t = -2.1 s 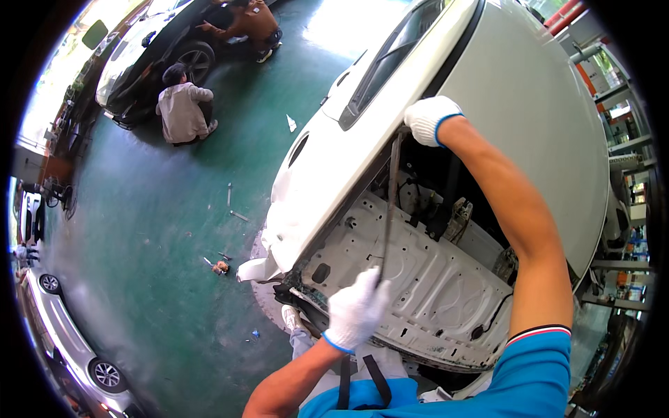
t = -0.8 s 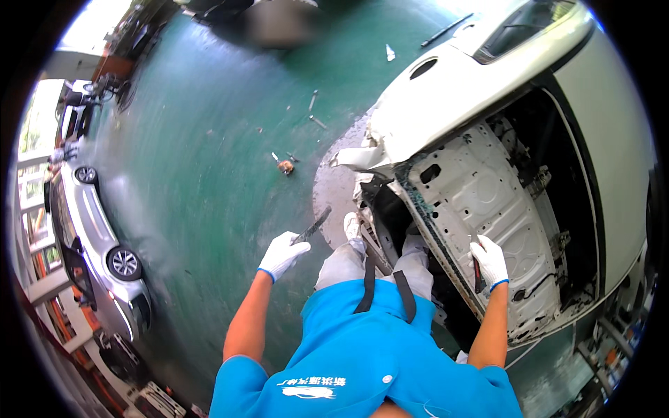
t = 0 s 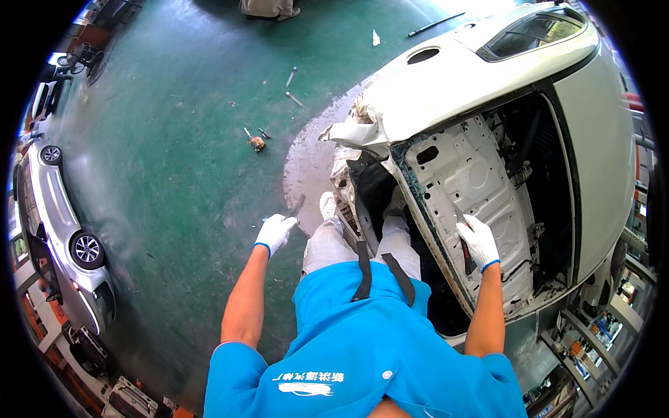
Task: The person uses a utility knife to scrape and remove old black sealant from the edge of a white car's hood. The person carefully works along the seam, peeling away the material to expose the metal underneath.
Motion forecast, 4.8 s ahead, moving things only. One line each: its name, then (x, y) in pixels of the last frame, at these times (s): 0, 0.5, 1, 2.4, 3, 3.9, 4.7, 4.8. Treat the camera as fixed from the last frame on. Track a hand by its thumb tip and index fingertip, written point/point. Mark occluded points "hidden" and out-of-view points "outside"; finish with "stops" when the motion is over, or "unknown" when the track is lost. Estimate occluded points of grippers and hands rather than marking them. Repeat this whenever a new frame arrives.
red and black utility knife: (464, 240) (465, 243) (468, 241) (463, 242) (449, 227) (486, 221) (484, 169) (489, 172)
black sealant strip: (296, 208) (303, 203) (285, 219) (284, 205) stops
left hand: (296, 219)/(289, 229) (289, 209)/(294, 219) (276, 234)/(278, 239) (280, 248)/(268, 245) (271, 241)/(275, 254) (356, 192)/(352, 182) (453, 183)/(445, 175) (455, 183)/(447, 175)
right hand: (460, 227)/(459, 220) (461, 228)/(459, 221) (463, 226)/(460, 223) (458, 228)/(456, 223) (439, 231)/(442, 217) (483, 217)/(500, 200) (481, 177)/(487, 157) (487, 169)/(491, 152)

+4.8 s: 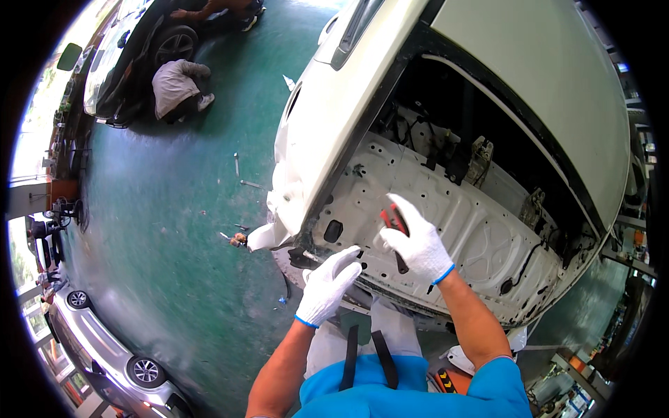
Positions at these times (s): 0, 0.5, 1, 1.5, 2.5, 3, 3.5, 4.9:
red and black utility knife: (395, 232) (421, 144) (414, 139) (408, 105) (401, 102) (390, 116) (378, 135) (352, 173)
left hand: (357, 268)/(354, 252) (365, 264)/(359, 249) (382, 245)/(377, 223) (459, 133)/(450, 104) (438, 125)/(420, 106) (428, 140)/(410, 117) (415, 159)/(397, 136) (377, 201)/(367, 177)
right hand: (386, 233)/(391, 198) (420, 143)/(421, 123) (409, 146)/(415, 116) (412, 122)/(414, 102) (404, 132)/(404, 118) (391, 152)/(390, 138) (377, 175)/(376, 162) (348, 211)/(349, 204)

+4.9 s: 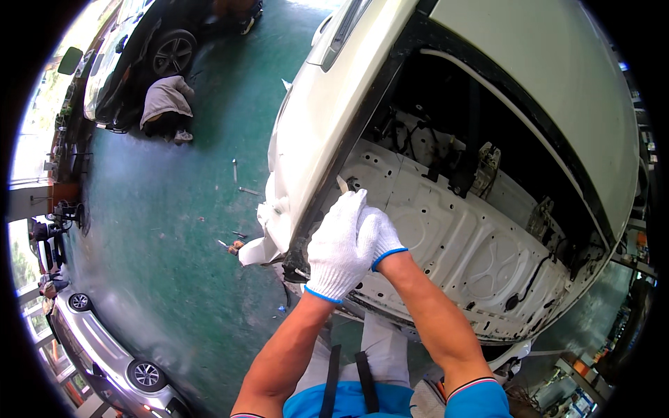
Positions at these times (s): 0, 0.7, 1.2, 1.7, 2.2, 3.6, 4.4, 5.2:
red and black utility knife: (344, 188) (329, 205) (333, 203) (334, 206) (403, 143) (393, 117) (383, 149) (376, 166)
long thin black sealant strip: (343, 155) (343, 155) (343, 155) (343, 155) (347, 116) (345, 121) (340, 119) (333, 123)
left hand: (370, 222)/(359, 194) (349, 143)/(320, 123) (339, 135)/(323, 116) (353, 125)/(347, 119) (347, 121)/(337, 121) (340, 132)/(339, 131) (337, 133)/(338, 130) (333, 133)/(332, 131)
right hand: (341, 229)/(342, 222) (334, 229)/(341, 220) (339, 231)/(344, 219) (337, 230)/(344, 218) (399, 146)/(406, 143) (388, 123)/(395, 124) (383, 153)/(386, 154) (373, 174)/(376, 169)

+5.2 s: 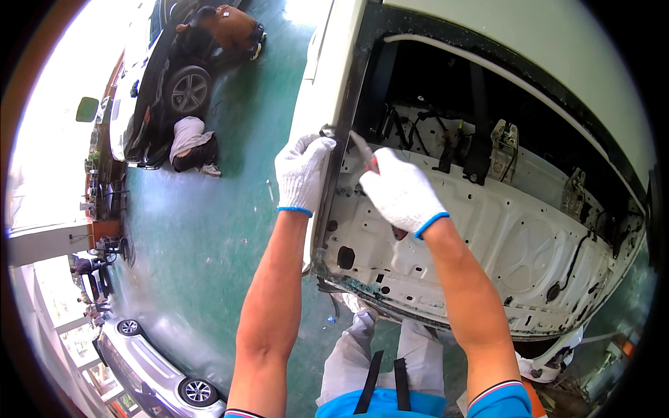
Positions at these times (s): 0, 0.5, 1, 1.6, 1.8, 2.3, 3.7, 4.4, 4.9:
red and black utility knife: (374, 167) (371, 164) (363, 167) (348, 201) (346, 206) (344, 204) (350, 207) (348, 232) (358, 207)
long thin black sealant strip: (330, 133) (326, 130) (330, 132) (321, 129) (321, 132) (319, 129) (302, 193) (289, 233) (291, 244)
left hand: (328, 143)/(327, 141) (323, 137)/(324, 134) (322, 137)/(325, 134) (312, 136)/(311, 140) (310, 136)/(311, 135) (309, 133)/(307, 131) (258, 171)/(267, 181) (251, 218)/(253, 215) (267, 229)/(272, 224)
right hand: (371, 176)/(377, 171) (365, 169)/(374, 165) (359, 172)/(371, 172) (349, 210)/(360, 211) (345, 219)/(357, 217) (357, 222)/(362, 216) (346, 213)/(358, 213) (347, 238)/(358, 237) (349, 215)/(362, 213)

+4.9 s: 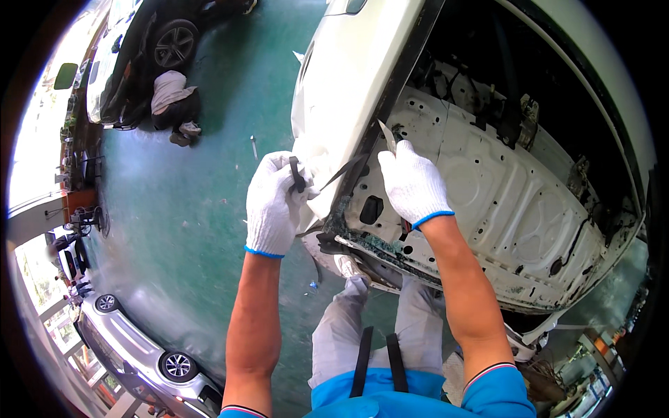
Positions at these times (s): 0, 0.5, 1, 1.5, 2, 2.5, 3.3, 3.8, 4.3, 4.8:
red and black utility knife: (394, 150) (383, 172) (370, 197) (368, 197) (368, 199) (366, 201) (370, 200) (367, 206) (368, 204) (365, 209)
long thin black sealant strip: (322, 186) (320, 196) (292, 218) (323, 200) (333, 194) (320, 213) (317, 223) (311, 233) (315, 232) (306, 225)
left hand: (289, 167)/(296, 161) (283, 175)/(291, 167) (239, 208)/(243, 201) (327, 230)/(307, 191) (329, 206)/(321, 197) (318, 226)/(319, 229) (317, 236)/(320, 238) (309, 243)/(314, 247) (314, 246)/(318, 249) (299, 240)/(303, 245)
right hand: (386, 159)/(396, 159) (376, 183)/(386, 184) (369, 202)/(381, 203) (368, 208)/(378, 206) (368, 208)/(379, 205) (367, 215)/(377, 211) (369, 209)/(381, 206) (366, 214)/(376, 211) stops

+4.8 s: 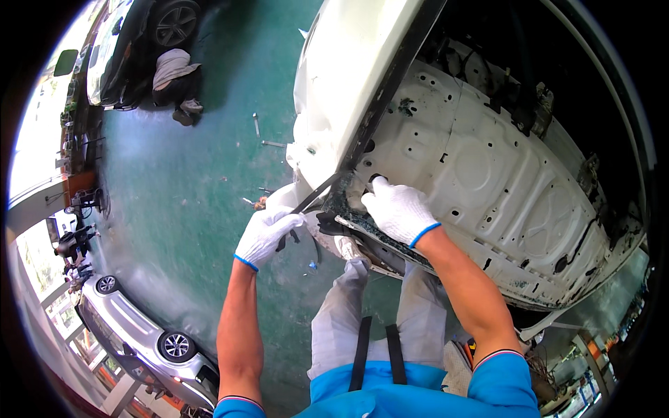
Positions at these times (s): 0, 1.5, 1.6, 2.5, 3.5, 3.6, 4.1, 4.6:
red and black utility knife: (369, 187) (355, 192) (356, 191) (364, 185) (349, 195) (347, 196) (366, 184) (362, 181)
long thin black sealant strip: (305, 203) (304, 195) (304, 195) hidden (339, 178) (336, 179) (336, 185) (337, 185)
left hand: (298, 219)/(301, 223) (301, 211)/(299, 216) (303, 208)/(301, 215) (340, 180)/(344, 159) (334, 183)/(334, 171) (330, 185)/(333, 173) stops
right hand: (370, 195)/(382, 192) (358, 211)/(364, 206) (358, 210)/(364, 205) (369, 196)/(379, 192) (361, 218)/(369, 205) (359, 220)/(366, 208) (369, 192)/(379, 190) (372, 190)/(381, 188)

